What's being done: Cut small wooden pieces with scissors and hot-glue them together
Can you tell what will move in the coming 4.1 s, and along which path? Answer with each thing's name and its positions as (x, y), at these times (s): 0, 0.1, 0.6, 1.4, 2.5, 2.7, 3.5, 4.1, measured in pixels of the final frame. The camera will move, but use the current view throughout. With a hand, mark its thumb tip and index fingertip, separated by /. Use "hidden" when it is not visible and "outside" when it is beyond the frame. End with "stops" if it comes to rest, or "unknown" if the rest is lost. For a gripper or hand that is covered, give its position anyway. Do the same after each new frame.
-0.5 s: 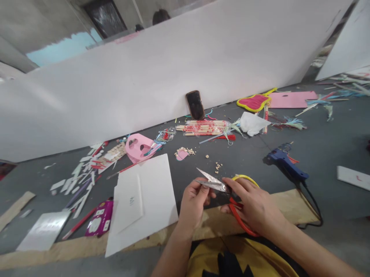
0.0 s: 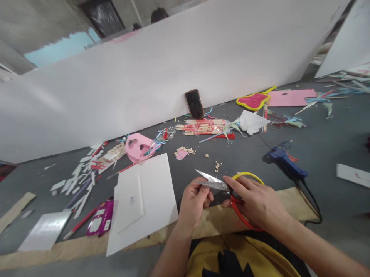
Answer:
scissors with red and yellow handles: (228, 189) (228, 189) (239, 180) (229, 193) (228, 196) (228, 198) (230, 196) (229, 191)
left hand: (209, 182)/(209, 186) (209, 182)/(209, 186) (206, 179)/(210, 182) (211, 181)/(214, 186) (211, 183)/(213, 194) (211, 185)/(212, 198) (213, 185)/(216, 192) (213, 180)/(215, 186)
right hand: (230, 197)/(225, 179) (231, 197)/(226, 180) (232, 192)/(232, 173) (224, 205)/(222, 185) (222, 209)/(221, 191) (223, 206)/(219, 194) (224, 207)/(222, 189) (224, 197)/(227, 192)

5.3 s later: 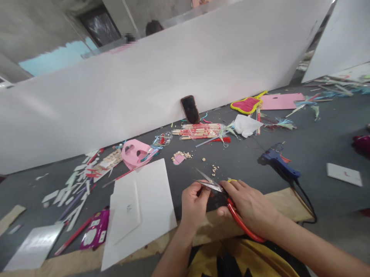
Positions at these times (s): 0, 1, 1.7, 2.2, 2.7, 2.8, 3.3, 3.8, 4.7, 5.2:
scissors with red and yellow handles: (224, 193) (234, 174) (236, 174) (237, 174) (242, 169) (243, 170) (241, 171) (241, 172) (233, 186) (231, 189)
short thin wooden stick: (208, 185) hidden hidden (160, 126) hidden hidden hidden hidden (201, 175) (203, 177)
left hand: (210, 185)/(214, 188) (192, 173)/(191, 174) unknown
right hand: (220, 203)/(221, 189) (233, 179)/(232, 169) unknown

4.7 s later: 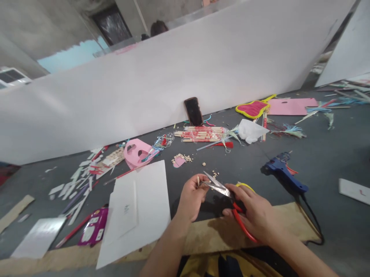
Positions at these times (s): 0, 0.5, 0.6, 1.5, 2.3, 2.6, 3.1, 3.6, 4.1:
short thin wooden stick: (199, 182) (200, 184) (200, 184) (203, 188) stops
left hand: (210, 182)/(208, 183) (211, 183)/(209, 187) (211, 183)/(209, 188) (213, 186)/(212, 192) (212, 184)/(213, 188) (212, 185)/(212, 189) (211, 186)/(210, 192) (213, 186)/(211, 194) (213, 187)/(212, 195)

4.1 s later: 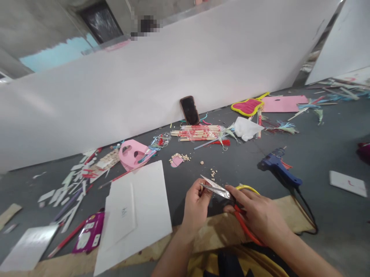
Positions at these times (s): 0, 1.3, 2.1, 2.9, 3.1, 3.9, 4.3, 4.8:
scissors with red and yellow handles: (231, 198) (245, 185) (225, 201) (228, 199) stops
short thin wooden stick: (203, 187) (193, 182) (202, 193) (208, 190) stops
left hand: (212, 185)/(211, 192) (196, 180)/(199, 183) (208, 189)/(209, 194) (213, 189)/(212, 191) (210, 190)/(210, 192) (212, 189)/(213, 194) stops
right hand: (228, 205)/(227, 188) (240, 191)/(239, 178) (222, 216)/(220, 191) (223, 206)/(222, 193) (225, 210)/(220, 193) (223, 206)/(223, 197) (221, 212)/(221, 193) (223, 205)/(224, 197)

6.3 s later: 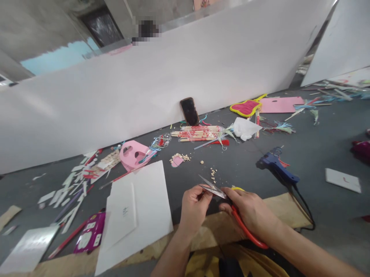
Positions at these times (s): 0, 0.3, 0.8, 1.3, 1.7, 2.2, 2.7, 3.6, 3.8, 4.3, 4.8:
scissors with red and yellow handles: (227, 199) (227, 195) (227, 199) (227, 196) (227, 198) (227, 197) (228, 196) (226, 198) (225, 198) (231, 186) (260, 173)
short thin wooden stick: (208, 191) (208, 188) (208, 191) (207, 189) (208, 191) (208, 190) (209, 188) (207, 189) (206, 188) (200, 187) (203, 186)
left hand: (211, 188)/(216, 194) (213, 187)/(214, 192) (214, 190)/(218, 194) (211, 186)/(213, 190) (214, 190)/(217, 195) (213, 187)/(218, 195) (213, 187)/(215, 189) (211, 188)/(214, 197) (210, 186)/(213, 196) (202, 185)/(204, 189) (206, 187)/(208, 187)
right hand: (222, 203)/(222, 195) (222, 200)/(222, 192) (221, 206)/(220, 193) (221, 205)/(221, 188) (219, 208)/(219, 191) (221, 206)/(221, 189) (223, 203)/(222, 190) (220, 203)/(223, 202) (220, 202)/(224, 203) (227, 194)/(227, 184) (248, 175)/(245, 167)

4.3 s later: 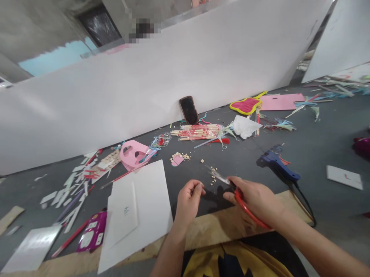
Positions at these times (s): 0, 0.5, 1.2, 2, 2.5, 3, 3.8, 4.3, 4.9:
scissors with red and yellow handles: (231, 185) (260, 171) (255, 175) (224, 189) (221, 190) (224, 191) (224, 193) (252, 180) (262, 204)
short thin wooden stick: (200, 185) (203, 185) (202, 183) (199, 181) (198, 184) (201, 185) (206, 186) (186, 191) (193, 230)
left hand: (202, 183)/(204, 187) (207, 186)/(208, 186) (212, 176)/(213, 180) (201, 181)/(203, 181) (202, 183)/(204, 185) (205, 184)/(207, 186) (209, 185)/(210, 189) (186, 192)/(188, 191) (192, 231)/(196, 228)
right hand: (228, 193)/(227, 182) (249, 173)/(245, 165) (245, 180)/(242, 171) (221, 204)/(220, 184) (219, 204)/(216, 185) (222, 205)/(218, 182) (222, 199)/(220, 190) (250, 185)/(252, 171) (266, 215)/(258, 198)

